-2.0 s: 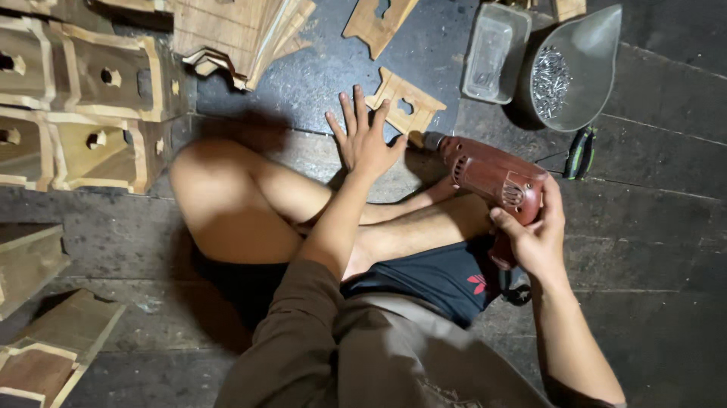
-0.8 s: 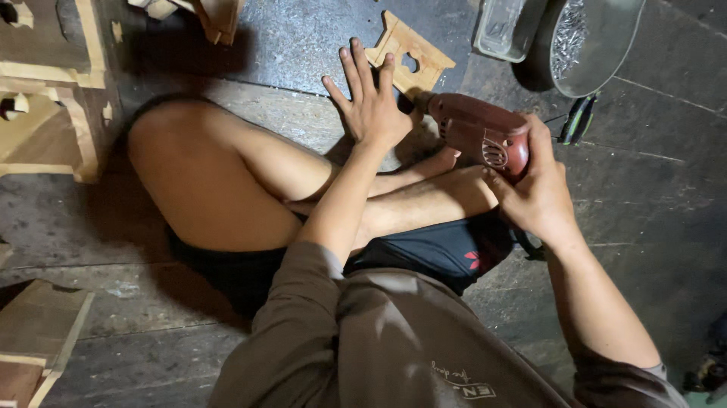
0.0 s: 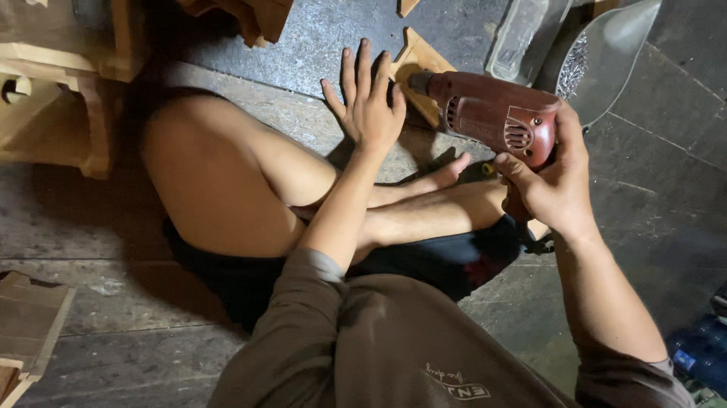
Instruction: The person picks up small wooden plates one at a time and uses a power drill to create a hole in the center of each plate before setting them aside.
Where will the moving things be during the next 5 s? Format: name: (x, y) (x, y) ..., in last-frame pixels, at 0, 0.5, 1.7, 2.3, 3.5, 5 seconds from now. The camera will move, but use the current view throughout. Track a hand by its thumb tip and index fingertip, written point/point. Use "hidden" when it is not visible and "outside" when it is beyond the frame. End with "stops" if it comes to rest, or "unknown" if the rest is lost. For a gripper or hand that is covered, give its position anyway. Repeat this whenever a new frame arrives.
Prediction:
red power drill: (491, 113) (477, 111) (500, 140) (485, 134) (528, 188) (490, 152)
small wooden plate with cutout: (420, 66) (419, 64) (426, 76) (426, 74) (404, 94) (425, 74)
left hand: (395, 87)/(389, 55) (400, 90)/(392, 56) (407, 103)/(392, 53) (416, 109)/(389, 53) (384, 114)/(400, 74) (412, 129)/(406, 53)
right hand: (500, 152)/(534, 101) (496, 159)/(521, 85) (505, 178)/(539, 119) (492, 177)/(522, 116) (526, 221)/(569, 187) (499, 193)/(529, 134)

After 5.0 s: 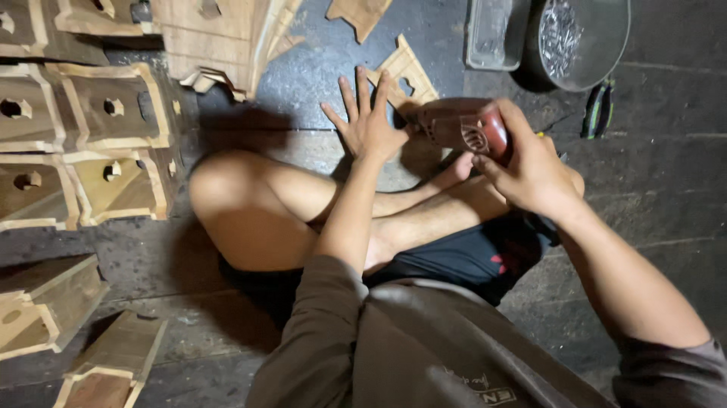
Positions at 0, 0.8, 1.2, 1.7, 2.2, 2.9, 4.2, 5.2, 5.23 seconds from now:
red power drill: (460, 127) (432, 74) (420, 73) (426, 71) (469, 91) (451, 100) (630, 247) (563, 260) (562, 258)
small wooden plate with cutout: (404, 83) (397, 73) (397, 74) (394, 70) (401, 78) (400, 76) (378, 92) outside outside
left hand: (408, 133)/(383, 71) (376, 91)/(366, 68) (375, 95)/(368, 70) (389, 101)/(364, 63) (388, 101)/(362, 60) (392, 104)/(361, 59) (401, 121)/(372, 77) (245, 26)/outside (242, 23)/outside
right hand: (481, 162)/(489, 101) (462, 108)/(466, 56) (448, 114)/(457, 58) (448, 110)/(452, 44) (488, 128)/(509, 70) (475, 146)/(491, 76) (611, 254)/(626, 250) (537, 260)/(543, 263) (536, 260)/(543, 264)

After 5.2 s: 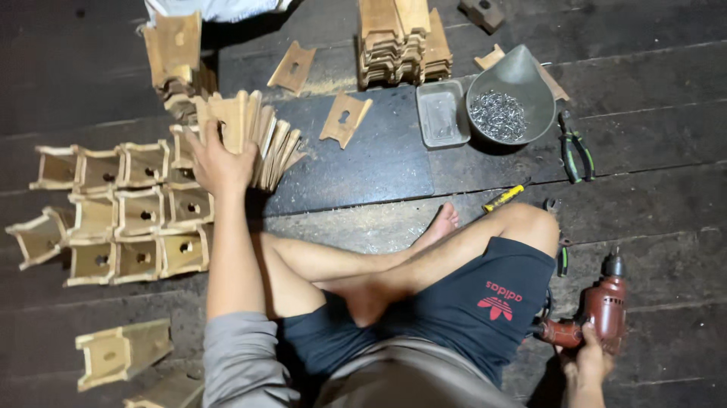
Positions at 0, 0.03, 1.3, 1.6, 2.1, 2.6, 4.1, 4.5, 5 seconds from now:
red power drill: (604, 312) (602, 310) (604, 296) (604, 296) (604, 296) (604, 296) (603, 304) (602, 305) (593, 234)
small wooden plate with cutout: (225, 122) (225, 120) (222, 131) (222, 131) (238, 126) (256, 128) (236, 127) stops
small wooden plate with pale edge: (344, 118) (344, 118) (344, 118) (344, 118) (344, 118) (344, 118) (351, 113) (369, 163) (370, 162)
left hand: (249, 145)/(217, 122) (249, 145)/(217, 122) (210, 176)/(206, 178) (243, 186)/(249, 175) (255, 169)/(267, 166) (241, 136)/(260, 141) (361, 135)/(350, 119) (364, 180)/(362, 159) (380, 185)/(355, 162)
right hand: (586, 322)/(599, 329) (585, 323)/(600, 329) (604, 335)/(649, 356) (511, 186)/(541, 162) (271, 112)/(286, 120) (298, 107)/(310, 107) (594, 314)/(628, 333) (618, 323)/(594, 312) (589, 266)/(636, 241)

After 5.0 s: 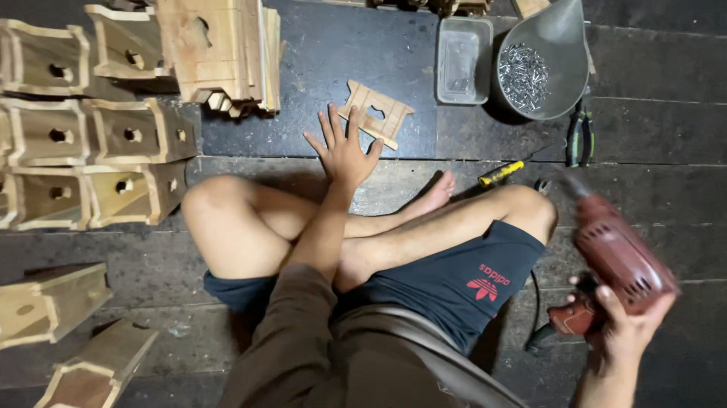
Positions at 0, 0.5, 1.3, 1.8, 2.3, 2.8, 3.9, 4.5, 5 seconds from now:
red power drill: (617, 255) (451, 151) (419, 138) (420, 131) (389, 100) (371, 97) (406, 119) (392, 120) (487, 138)
left hand: (380, 142)/(354, 107) (387, 144)/(360, 108) (393, 144)/(360, 107) (390, 151)/(362, 107) (354, 121)/(342, 104) (367, 124)/(346, 102) (373, 135)/(342, 99) (382, 136)/(340, 101) (369, 131)/(374, 88)
right hand: (602, 285)/(653, 268) (457, 182)/(486, 125) (427, 167)/(433, 103) (440, 165)/(444, 99) (400, 124)/(407, 62) (386, 130)/(380, 63) (422, 146)/(428, 89) (403, 150)/(406, 89) (494, 172)/(524, 115)

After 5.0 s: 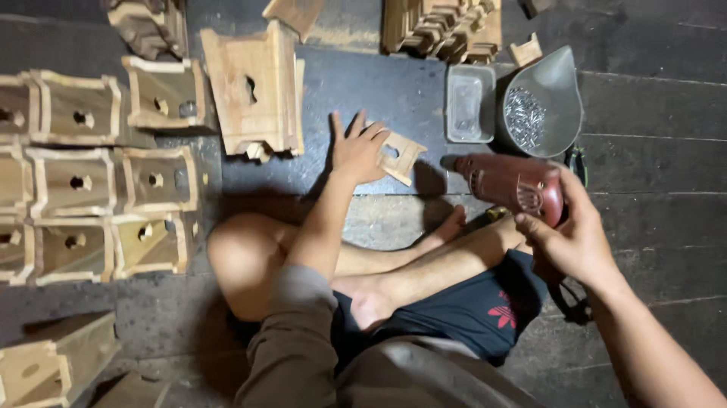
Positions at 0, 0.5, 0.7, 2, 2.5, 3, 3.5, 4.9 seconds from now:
red power drill: (513, 185) (489, 200) (475, 195) (437, 185) (433, 151) (417, 149) (403, 146) (427, 166)
left hand: (385, 171)/(389, 130) (374, 176)/(370, 142) (385, 179)/(370, 147) (405, 186)/(369, 149) (366, 156)/(355, 141) (368, 158)/(358, 142) (376, 162)/(359, 139) (386, 169)/(357, 139)
right hand: (522, 216)/(547, 165) (491, 229)/(515, 178) (478, 222)/(501, 170) (450, 216)/(451, 158) (442, 180)/(449, 120) (429, 174)/(432, 121) (415, 173)/(412, 120) (440, 193)/(444, 138)

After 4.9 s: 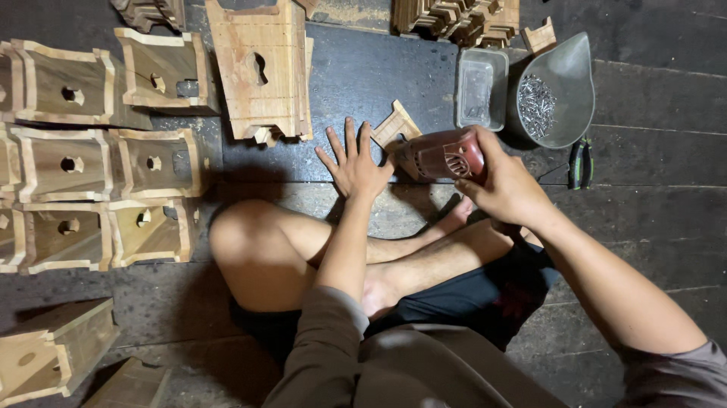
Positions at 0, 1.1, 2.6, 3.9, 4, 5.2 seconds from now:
red power drill: (443, 156) (634, 254) (552, 279) (554, 279) (555, 279) (630, 257)
small wooden plate with pale edge: (399, 134) (381, 139) (234, 76) stops
small brown wooden plate: (308, 6) (308, 6) outside (373, 142) (373, 143) (384, 148)
left hand: (395, 157)/(365, 124) (409, 160)/(385, 126) (316, 6)/outside (377, 175)/(373, 148) (379, 175)/(373, 148) (386, 171)/(356, 135)
right hand: (456, 185)/(462, 127) (626, 278)/(645, 275) (544, 299)/(543, 303) (550, 296)/(551, 309) (550, 297)/(549, 310) (620, 287)/(657, 271)

